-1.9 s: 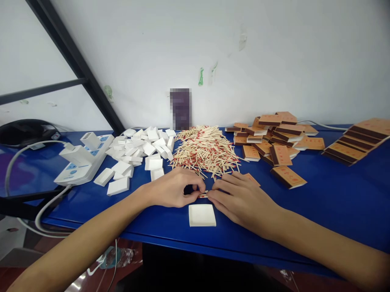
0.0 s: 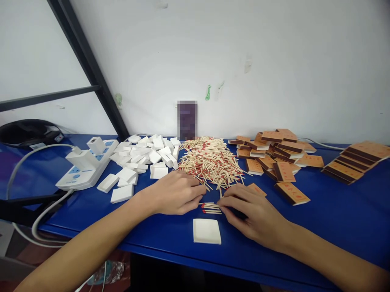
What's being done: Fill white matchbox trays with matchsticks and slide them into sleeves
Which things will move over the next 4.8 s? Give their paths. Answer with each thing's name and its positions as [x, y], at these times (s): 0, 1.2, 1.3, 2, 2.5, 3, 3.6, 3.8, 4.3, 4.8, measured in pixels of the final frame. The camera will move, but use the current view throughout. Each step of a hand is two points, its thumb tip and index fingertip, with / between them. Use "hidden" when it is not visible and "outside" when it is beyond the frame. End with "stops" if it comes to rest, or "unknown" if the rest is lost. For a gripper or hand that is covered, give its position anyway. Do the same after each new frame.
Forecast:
left hand: [201, 197]/[196, 198] [201, 206]/[206, 208] [201, 206]/[207, 208] [212, 198]/[211, 198] [207, 201]/[202, 202] [205, 202]/[204, 205] [212, 187]/[212, 191] [205, 183]/[207, 187] [214, 199]/[215, 200] [203, 196]/[200, 197]
right hand: [225, 207]/[217, 208] [229, 197]/[224, 198] [229, 197]/[227, 200] [216, 197]/[215, 201] [229, 196]/[219, 199] [227, 193]/[222, 195] [213, 189]/[213, 191] [215, 194]/[211, 200] [231, 194]/[232, 199] [222, 207]/[209, 199]

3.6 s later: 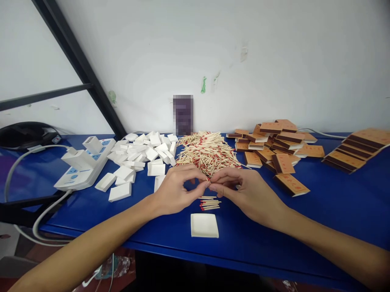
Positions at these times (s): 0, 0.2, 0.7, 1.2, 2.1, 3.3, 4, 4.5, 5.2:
white matchbox tray: [204, 225] [204, 225] [204, 225] [204, 225] [204, 225] [206, 230] [209, 220] [210, 212] [210, 209]
bunch of red-tipped matchsticks: [210, 204] [210, 204] [210, 204] [209, 202] [208, 197] [209, 218] [210, 222] [210, 213] [210, 210]
left hand: [208, 182]/[208, 186] [202, 178]/[203, 182] [212, 194]/[213, 194] [201, 191]/[198, 192] [207, 203]/[200, 197] [197, 218]/[191, 215] [205, 241]/[203, 219] [208, 226]/[203, 210] [209, 222]/[204, 207]
right hand: [210, 184]/[210, 186] [213, 189]/[209, 194] [228, 188]/[229, 193] [219, 201]/[205, 194] [210, 197]/[205, 201] [214, 217]/[209, 224] [215, 222]/[213, 232] [213, 217]/[212, 222] [212, 208]/[211, 215]

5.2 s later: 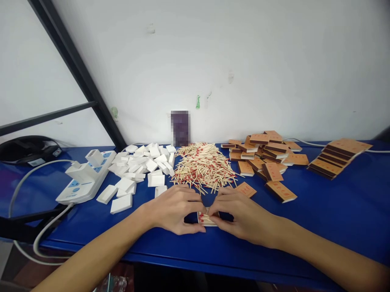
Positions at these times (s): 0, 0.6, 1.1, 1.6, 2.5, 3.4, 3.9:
white matchbox tray: [208, 217] [208, 217] [209, 220] [212, 231] stops
bunch of red-tipped matchsticks: [209, 219] [208, 220] [209, 223] [211, 233] stops
left hand: [208, 231]/[203, 216] [205, 228]/[200, 217] [205, 230]/[199, 218] [193, 189]/[192, 190] [195, 195]/[197, 194] [183, 186]/[182, 190] [188, 189]/[191, 190]
right hand: [210, 217]/[210, 224] [218, 223]/[210, 229] [220, 223]/[213, 229] [218, 199]/[199, 195] [221, 208]/[205, 207] [217, 206]/[207, 206] [216, 199]/[213, 202]

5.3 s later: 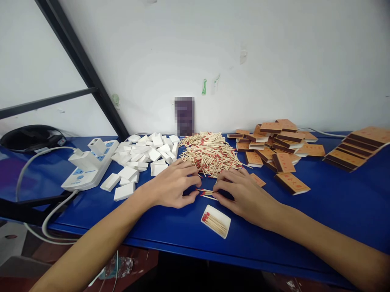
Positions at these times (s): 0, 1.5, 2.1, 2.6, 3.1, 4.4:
left hand: [199, 191]/[198, 190] [201, 185]/[202, 184] [202, 193]/[205, 189] [199, 199]/[206, 193] [202, 197]/[206, 192] [197, 183]/[204, 182]
right hand: [216, 192]/[216, 196] [216, 198]/[215, 192] [216, 194]/[215, 195] [217, 195]/[216, 198] [217, 196]/[214, 200] [226, 181]/[221, 180]

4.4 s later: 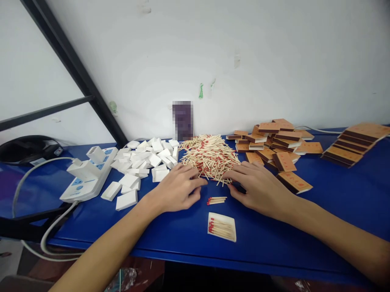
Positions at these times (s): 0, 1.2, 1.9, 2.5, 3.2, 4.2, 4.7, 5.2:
left hand: [201, 187]/[207, 185] [171, 177]/[172, 179] [170, 166]/[170, 165] [175, 166]/[178, 162] [185, 182]/[178, 188] [204, 197]/[206, 189] [196, 197]/[201, 191] [200, 191]/[200, 193]
right hand: [230, 184]/[224, 182] [217, 195]/[208, 195] [184, 186]/[179, 186] [198, 188]/[193, 193] [203, 185]/[202, 190] [220, 190]/[217, 194] [219, 193]/[214, 198] [218, 195]/[212, 198]

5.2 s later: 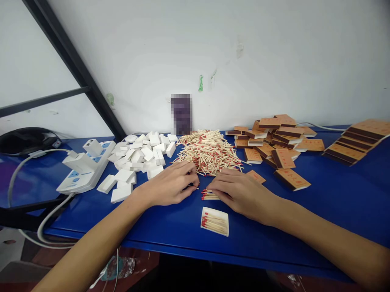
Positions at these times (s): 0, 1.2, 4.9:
left hand: [195, 186]/[195, 188] [200, 189]/[202, 187] [249, 286]/[243, 273]
right hand: [213, 190]/[207, 193] [213, 195]/[210, 195] [221, 194]/[214, 199]

